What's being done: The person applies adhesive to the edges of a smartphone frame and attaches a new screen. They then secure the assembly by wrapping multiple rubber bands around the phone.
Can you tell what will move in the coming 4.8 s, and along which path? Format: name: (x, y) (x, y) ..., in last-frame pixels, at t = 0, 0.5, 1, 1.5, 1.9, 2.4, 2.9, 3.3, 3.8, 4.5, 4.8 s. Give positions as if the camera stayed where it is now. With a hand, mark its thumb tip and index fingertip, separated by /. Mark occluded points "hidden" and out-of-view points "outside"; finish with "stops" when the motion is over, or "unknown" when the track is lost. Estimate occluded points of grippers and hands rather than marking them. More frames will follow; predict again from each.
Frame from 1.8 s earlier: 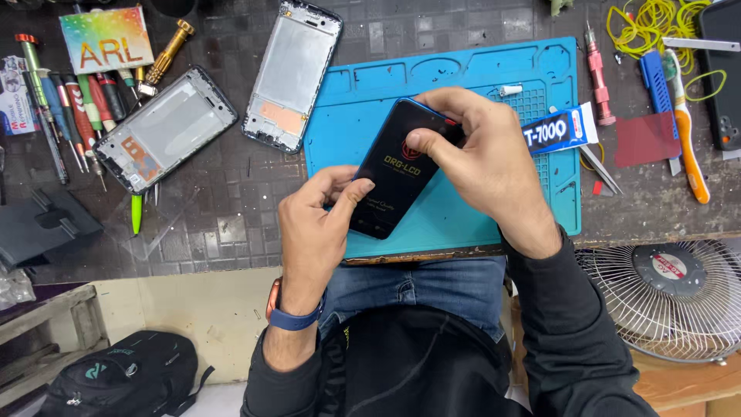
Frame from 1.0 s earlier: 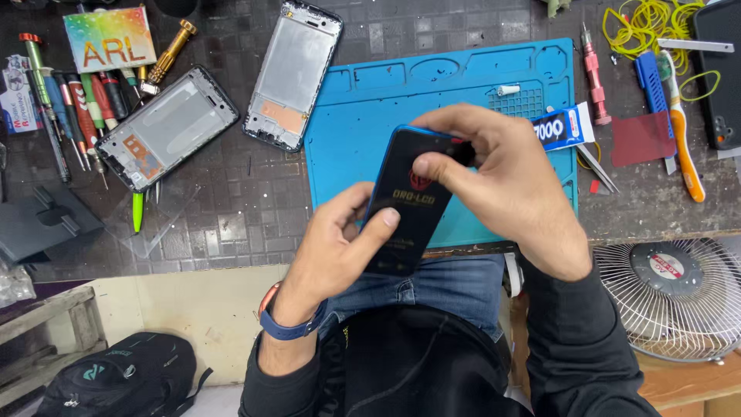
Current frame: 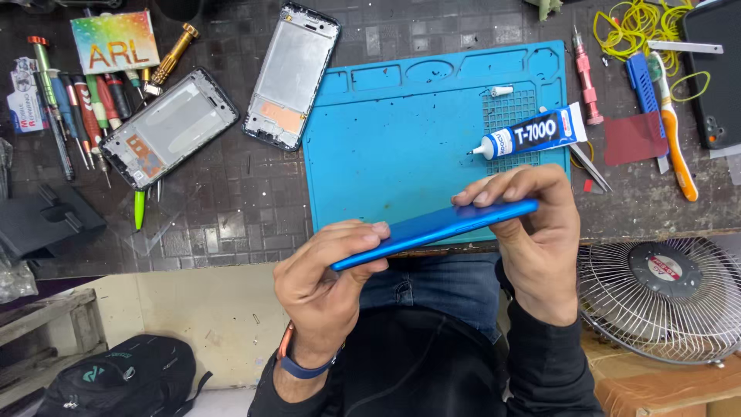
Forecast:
blue smartphone: (434, 232) (416, 256) (433, 278) (420, 284) (423, 279) (415, 266) (403, 244) (380, 229) (376, 229) (389, 241) (385, 237)
clear printed screen film: (431, 230) (434, 256) (437, 282) (424, 290) (429, 277) (422, 268) (409, 267) (408, 349) outside outside outside
left hand: (388, 253)/(376, 235) (424, 273)/(397, 239) (410, 296)/(424, 248) (429, 277)/(452, 260) (430, 275)/(448, 267) (424, 257)/(438, 246) (366, 216)/(417, 222) (375, 204)/(408, 192) (372, 204)/(405, 189) (385, 213)/(420, 199) (380, 211)/(414, 195)
right hand: (493, 214)/(508, 198) (447, 244)/(463, 223) (461, 241)/(477, 209) (458, 232)/(458, 214) (453, 252)/(467, 251) (446, 267)/(459, 266) (427, 254)/(434, 254) outside outside (687, 3)/outside outside

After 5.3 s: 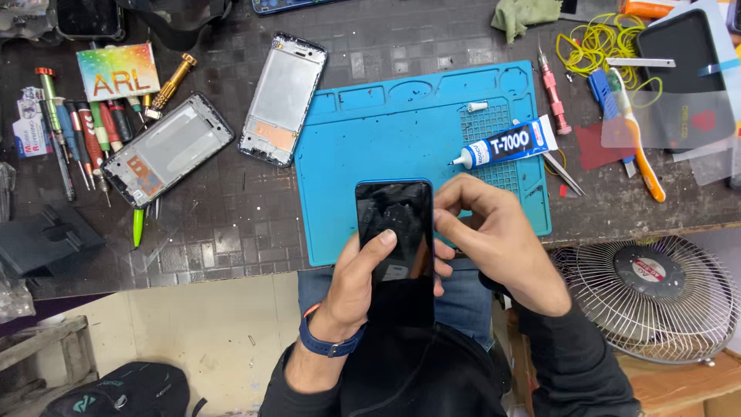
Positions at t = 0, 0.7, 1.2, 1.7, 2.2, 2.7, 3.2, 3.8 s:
blue smartphone: (395, 255) (389, 262) (336, 239) (342, 243) (348, 245) (398, 261) (365, 269) (355, 233)
yellow rubber band: hidden (427, 175) hidden hidden hidden (326, 184) stops
yellow rubber band: hidden hidden hidden hidden hidden hidden (452, 211) (373, 260)
left hand: (387, 228)/(431, 219) (384, 238)/(411, 228) (321, 212)/(355, 210) (339, 220)/(369, 216) (347, 222)/(375, 215) (392, 235)/(430, 229) (355, 246)/(401, 245) (329, 210)/(357, 189)
right hand: (431, 212)/(430, 214) (480, 191)/(464, 142) (541, 232)/(522, 223) (682, 105)/(692, 92) (661, 99)/(666, 90) (441, 227)/(442, 227) (545, 163)/(554, 192) (430, 335)/(441, 331)

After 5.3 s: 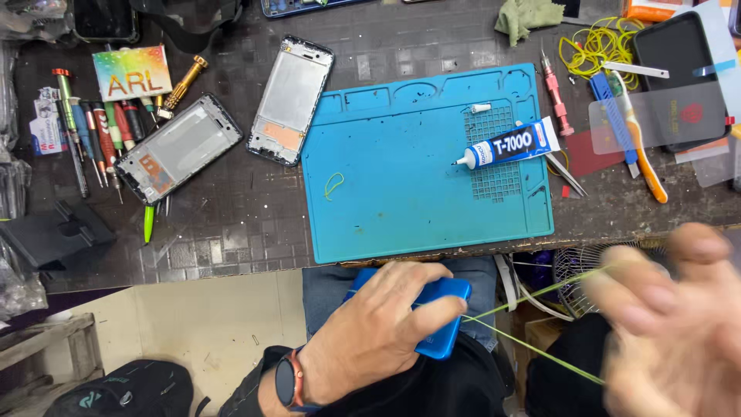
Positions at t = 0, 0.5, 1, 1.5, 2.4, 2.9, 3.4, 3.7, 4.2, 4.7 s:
blue smartphone: (417, 310) (420, 334) (410, 313) (401, 279) (401, 271) (420, 308) (421, 313) (422, 315) (376, 262) (378, 265)
yellow rubber band: (527, 324) (447, 314) (412, 319) (401, 279) (407, 269) (429, 308) (431, 312) (435, 315) (387, 255) (388, 258)
left hand: (428, 333)/(460, 299) (446, 341)/(424, 312) (370, 285)/(388, 253) (340, 229)/(401, 216) (316, 225)/(387, 193) (369, 236)/(449, 239) (381, 239)/(461, 257) (380, 238)/(460, 260) (302, 227)/(369, 190) (298, 237)/(358, 192)
right hand: (729, 346)/(701, 260) (551, 283)/(517, 242) (527, 324)/(498, 284) (471, 337)/(483, 301) (457, 343)/(482, 311) (461, 225)/(447, 227) (455, 220)/(448, 238) (449, 217)/(451, 240) (440, 322)/(447, 285) (449, 325)/(459, 284)

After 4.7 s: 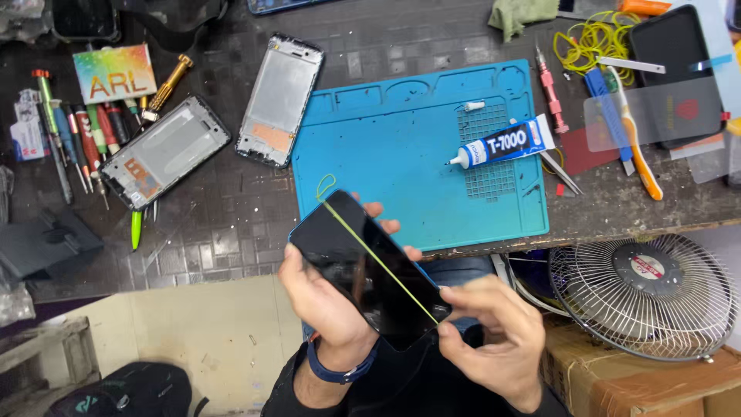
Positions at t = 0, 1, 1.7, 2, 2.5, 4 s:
blue smartphone: (370, 269) (418, 308) (396, 268) (404, 267) (402, 285) (455, 327)
yellow rubber band: (381, 262) (406, 306) (386, 273) (393, 271) (390, 285) hidden
yellow rubber band: hidden hidden hidden (438, 212) (458, 198) (518, 332)
left hand: (288, 243)/(349, 196) (385, 266)/(457, 266) (337, 222)/(423, 214) (347, 218)/(431, 214) (352, 230)/(436, 242) (459, 351)/(472, 297)
right hand: (444, 327)/(453, 286) (613, 50)/(614, 24) (591, 82)/(593, 85) (443, 218)/(444, 223) (525, 195)/(493, 162) (573, 350)/(573, 313)

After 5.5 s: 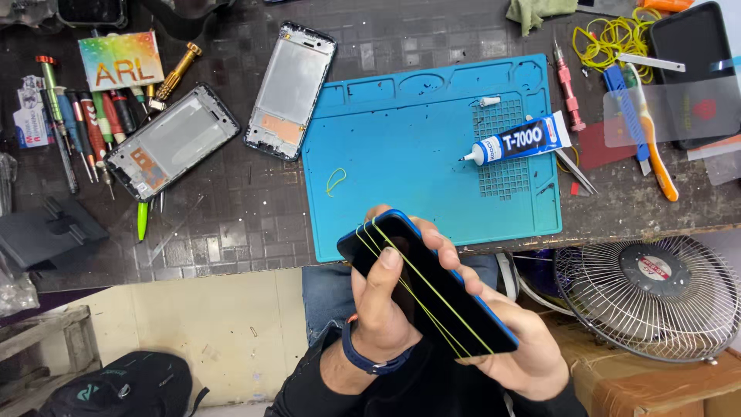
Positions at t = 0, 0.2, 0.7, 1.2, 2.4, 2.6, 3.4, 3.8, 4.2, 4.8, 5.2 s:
blue smartphone: (428, 287) (431, 291) (437, 282) (433, 312) (377, 254) (380, 252) (376, 263) (379, 261) (412, 282) (401, 314) (404, 301)
yellow rubber band: (434, 290) (441, 292) (457, 279) (449, 308) (384, 244) (387, 242) (389, 256) (391, 255) (426, 283) (410, 321) (411, 313)
yellow rubber band: (415, 294) (423, 295) (442, 288) (433, 316) (368, 271) (369, 271) (361, 273) (364, 271) (393, 283) (377, 308) (388, 313)
yellow rubber band: hidden hidden hidden hidden hidden hidden hidden hidden (479, 187) (469, 246) (468, 248)
left hand: (390, 251)/(400, 213) (405, 249)/(415, 209) (427, 252)/(435, 218) (380, 234)/(403, 253) (322, 237)/(341, 187) (324, 234)/(345, 186) (300, 223)/(371, 184) (306, 221)/(376, 184) (357, 222)/(427, 189) (363, 233)/(435, 263) (393, 234)/(434, 258)
right hand: (481, 302)/(449, 269) (478, 291)/(459, 265) (476, 294)/(459, 255) (471, 321)/(466, 286) (419, 316)/(455, 299) (422, 317)/(453, 301) (645, 47)/(639, 34) (637, 27)/(639, 24) (509, 184)/(510, 177) (551, 201)/(555, 216) (471, 307)/(425, 259)

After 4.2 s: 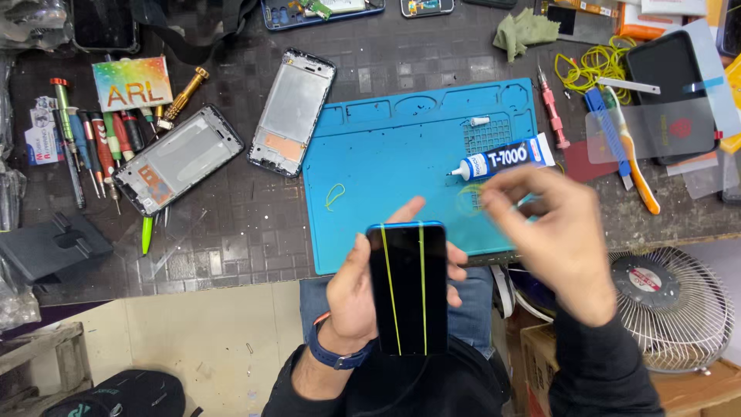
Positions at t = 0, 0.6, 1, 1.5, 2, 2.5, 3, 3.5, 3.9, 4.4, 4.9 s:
blue smartphone: (409, 288) (399, 318) (402, 309) (411, 290) (442, 305) (417, 319) (436, 292) (409, 318) (408, 318) (397, 274) (436, 321)
yellow rubber band: (423, 288) (407, 324) (409, 320) (425, 287) hidden hidden hidden (421, 327) (420, 325) (411, 275) (453, 329)
yellow rubber band: (391, 290) (376, 313) (387, 320) (392, 294) hidden hidden hidden (397, 321) (395, 320) (391, 297) (427, 322)
yellow rubber band: (470, 199) (461, 253) (461, 255) (460, 258) (433, 307) (452, 299) (433, 298) (427, 278) (430, 276) (355, 250) (409, 367)
left hand: (357, 232)/(422, 202) (362, 242)/(431, 269) (391, 244)/(430, 268) (421, 306)/(445, 258) (439, 322)/(455, 284) (428, 332)/(452, 272) (449, 317)/(428, 273) (393, 267)/(416, 247) (395, 259)/(418, 251) (360, 263)/(373, 230) (414, 289)/(481, 308)
right hand: (497, 197)/(498, 190) (536, 212)/(540, 224) (465, 311)/(421, 265) (525, 249)/(519, 225) (466, 326)/(451, 312) (512, 273)/(478, 248) (467, 305)/(456, 295) (462, 288)/(453, 261) (465, 288)/(462, 262) (436, 311)/(442, 282) (488, 264)/(456, 248)

